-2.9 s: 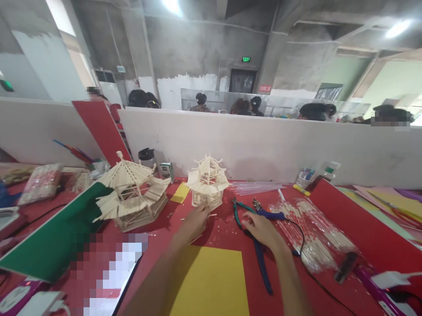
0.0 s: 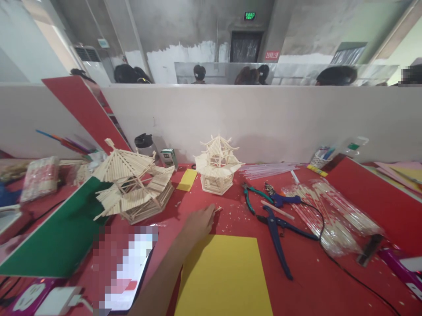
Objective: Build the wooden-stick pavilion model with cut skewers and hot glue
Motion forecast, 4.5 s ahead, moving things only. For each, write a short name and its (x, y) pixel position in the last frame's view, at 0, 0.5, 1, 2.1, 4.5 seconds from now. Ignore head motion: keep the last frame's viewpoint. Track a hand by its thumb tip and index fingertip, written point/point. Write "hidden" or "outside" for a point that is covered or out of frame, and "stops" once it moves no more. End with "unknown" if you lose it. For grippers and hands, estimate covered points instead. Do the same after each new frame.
blue-handled cutter: (275, 233) (275, 233) (275, 233) hidden (218, 211)
wooden skewer: (216, 210) (217, 211) (210, 205) (203, 227) (208, 228)
left hand: (213, 216)/(213, 217) (212, 218)/(212, 217) (211, 205)/(211, 213) stops

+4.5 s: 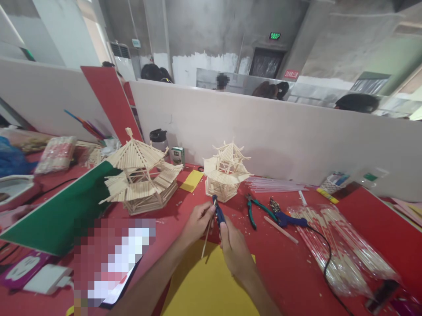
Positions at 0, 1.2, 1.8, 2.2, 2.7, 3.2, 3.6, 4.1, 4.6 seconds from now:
blue-handled cutter: (220, 218) (228, 226) (233, 249) stops
wooden skewer: (208, 233) (202, 227) (222, 226) (223, 226) (218, 231) (208, 220) (188, 189) (189, 158) (192, 156)
left hand: (216, 208)/(213, 219) (213, 205)/(215, 205) (226, 226)/(224, 234) (226, 227)/(224, 234) (223, 224)/(230, 231) (231, 219)/(227, 218) (211, 185)/(210, 184) (212, 158)/(209, 157) (211, 156)/(209, 156)
right hand: (223, 225)/(218, 215) (230, 233)/(233, 220) (229, 222)/(227, 226) (230, 223)/(228, 226) (242, 215)/(241, 217) (238, 215)/(235, 220) (240, 212)/(237, 217) (237, 213)/(234, 218) (235, 215)/(231, 218)

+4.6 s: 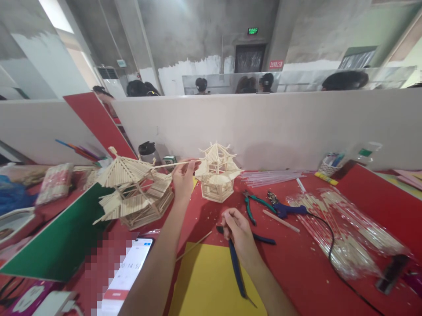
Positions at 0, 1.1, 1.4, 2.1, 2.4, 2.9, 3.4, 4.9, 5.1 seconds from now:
blue-handled cutter: (233, 248) (233, 248) (233, 248) (233, 248) (233, 248) (233, 248) (233, 248) (226, 216) (225, 216)
right hand: (226, 214)/(224, 218) (223, 215)/(222, 220) (223, 215)/(221, 220) (222, 214)/(221, 220) (223, 215)/(221, 220) (222, 215)/(220, 222) (225, 216)/(224, 221) (232, 221)/(225, 209) (231, 219)/(224, 208)

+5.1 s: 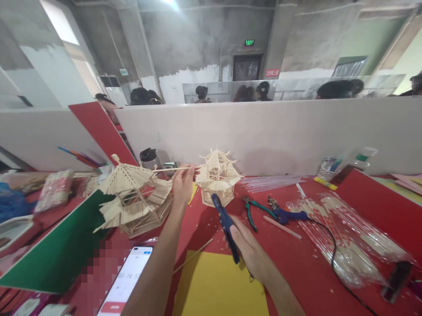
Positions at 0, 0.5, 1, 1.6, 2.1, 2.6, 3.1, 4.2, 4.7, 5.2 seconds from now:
blue-handled cutter: (226, 223) (224, 224) (224, 221) (226, 218) (226, 217) (226, 217) (225, 218) (215, 245) (215, 242) (232, 225)
wooden skewer: (175, 169) (175, 170) (189, 193) (194, 199) (194, 199) (193, 200) (193, 202) (201, 199) (195, 202) (191, 219)
left hand: (194, 167)/(195, 167) (193, 168)/(194, 169) (206, 193)/(207, 194) (212, 199)/(213, 201) (212, 200)/(212, 202) (212, 200)/(212, 202) (212, 201)/(214, 203) (208, 205)/(210, 208) (201, 203)/(201, 209) (195, 224)/(191, 219)
right hand: (233, 226)/(225, 214) (231, 224)/(220, 223) (229, 227)/(222, 219) (230, 226)/(222, 212) (230, 226)/(222, 210) (229, 226)/(221, 212) (228, 227)/(220, 217) (220, 228)/(211, 252) (218, 227)/(205, 240) (231, 234)/(235, 229)

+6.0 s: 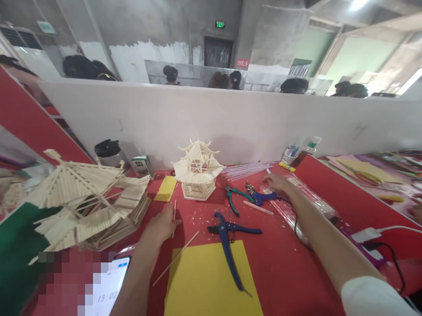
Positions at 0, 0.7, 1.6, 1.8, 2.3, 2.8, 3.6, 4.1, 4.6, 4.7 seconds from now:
short wooden stick piece: hidden hidden (225, 187) (199, 201) (184, 193) (178, 186) (186, 162) (180, 161) stops
left hand: (178, 220)/(174, 215) (179, 219)/(174, 215) (182, 211)/(179, 216) (195, 208)/(197, 207) (184, 197)/(185, 197) (179, 189)/(178, 192) (186, 165)/(185, 165) (179, 165)/(178, 165) stops
right hand: (270, 178)/(264, 179) (275, 184)/(274, 182) (227, 185)/(227, 187) (203, 202)/(202, 200) (186, 195)/(185, 192) (183, 188)/(174, 191) (190, 173)/(185, 161) (208, 163)/(204, 159) (210, 162)/(206, 162) (210, 162)/(206, 162)

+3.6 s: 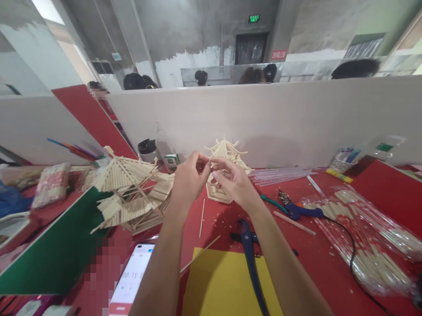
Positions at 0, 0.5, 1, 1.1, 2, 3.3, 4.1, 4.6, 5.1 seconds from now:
right hand: (213, 173)/(209, 161) (233, 164)/(229, 160) (236, 164)/(232, 163) (236, 164)/(232, 163) (241, 162)/(237, 162) (253, 162)/(253, 156) (247, 171)/(247, 167) stops

